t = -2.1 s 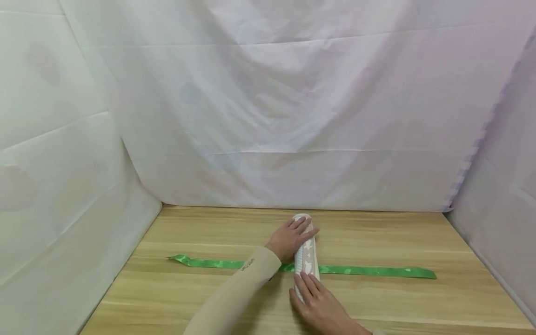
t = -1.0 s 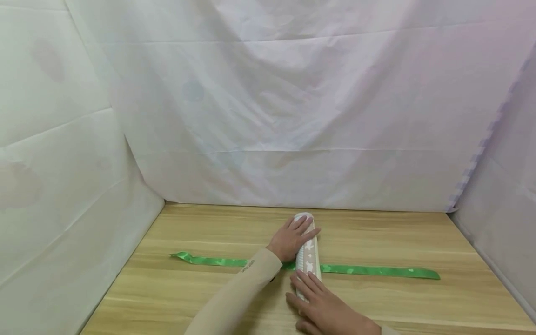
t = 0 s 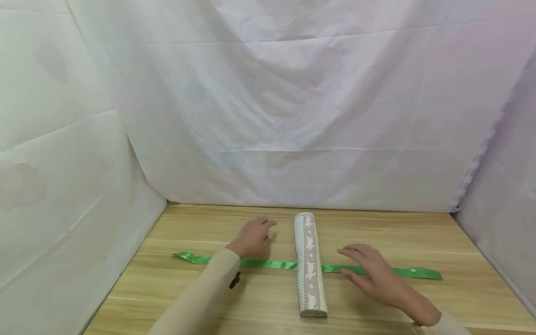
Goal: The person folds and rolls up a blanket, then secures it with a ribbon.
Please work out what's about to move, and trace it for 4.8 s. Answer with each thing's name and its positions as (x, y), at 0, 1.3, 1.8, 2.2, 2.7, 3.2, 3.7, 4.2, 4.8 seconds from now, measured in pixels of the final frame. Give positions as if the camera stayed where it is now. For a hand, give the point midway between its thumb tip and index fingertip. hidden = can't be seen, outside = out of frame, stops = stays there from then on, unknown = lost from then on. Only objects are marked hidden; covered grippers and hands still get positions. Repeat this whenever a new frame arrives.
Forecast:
left hand: (272, 232) (222, 258) (225, 255) (225, 255) (227, 251) (237, 247) stops
right hand: (342, 265) (393, 273) (392, 271) (391, 276) (393, 263) (400, 250) (402, 240) (393, 223) (350, 209)

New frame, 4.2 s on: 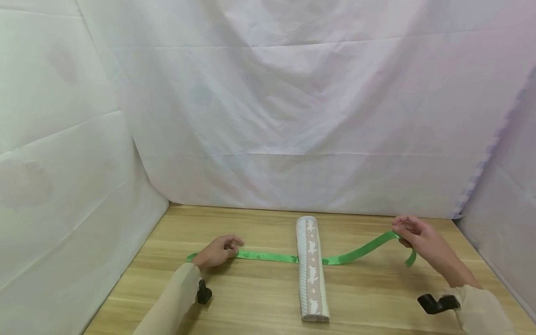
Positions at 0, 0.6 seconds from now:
right hand: (396, 228) (354, 213)

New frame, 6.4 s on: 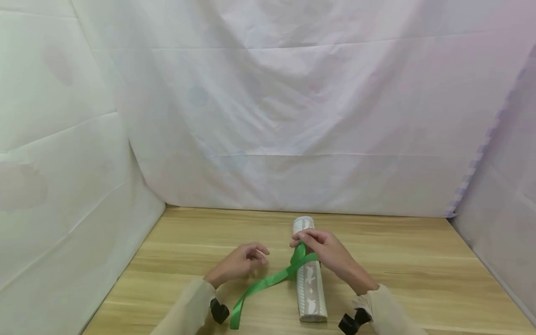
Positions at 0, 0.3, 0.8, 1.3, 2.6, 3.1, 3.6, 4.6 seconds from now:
left hand: (267, 261) (275, 272) (272, 274) (269, 264) (283, 261) (299, 258) (294, 259) (294, 262)
right hand: (296, 239) (314, 245) (344, 249) (349, 264) (334, 268) (314, 256) (312, 260) (312, 262)

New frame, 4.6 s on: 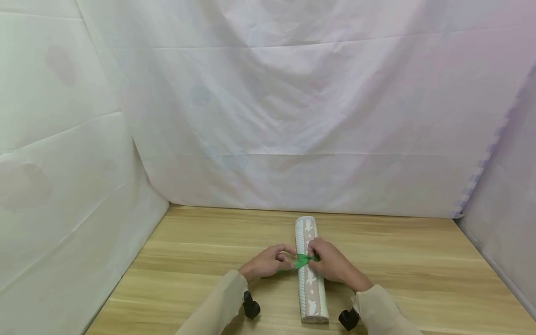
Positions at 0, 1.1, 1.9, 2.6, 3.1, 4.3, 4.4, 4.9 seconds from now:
right hand: (314, 263) (307, 260) (314, 262) (312, 256) (315, 254) (325, 256) stops

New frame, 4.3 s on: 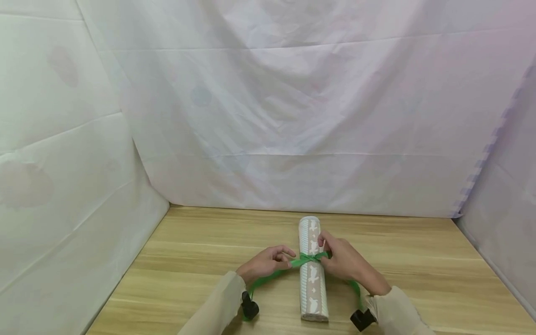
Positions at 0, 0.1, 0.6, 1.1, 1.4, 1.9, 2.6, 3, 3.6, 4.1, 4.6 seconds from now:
left hand: (295, 263) (295, 264) (294, 264) (294, 265) (294, 264) (294, 265) (295, 265) (294, 263) (291, 261) (283, 257) (282, 259)
right hand: (324, 256) (324, 255) (327, 255) (327, 254) (327, 256) (336, 257) (351, 252) (357, 258) (360, 263) (356, 265) (355, 267)

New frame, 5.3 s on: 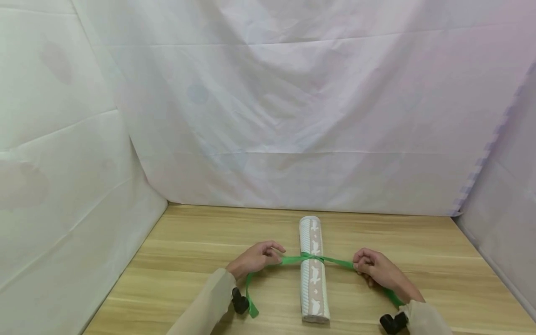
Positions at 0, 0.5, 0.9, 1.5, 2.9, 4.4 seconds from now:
left hand: (284, 259) (289, 259) (297, 264) (304, 254) (306, 249) (308, 249)
right hand: (355, 267) (355, 267) (354, 267) (354, 267) (349, 246) (310, 230)

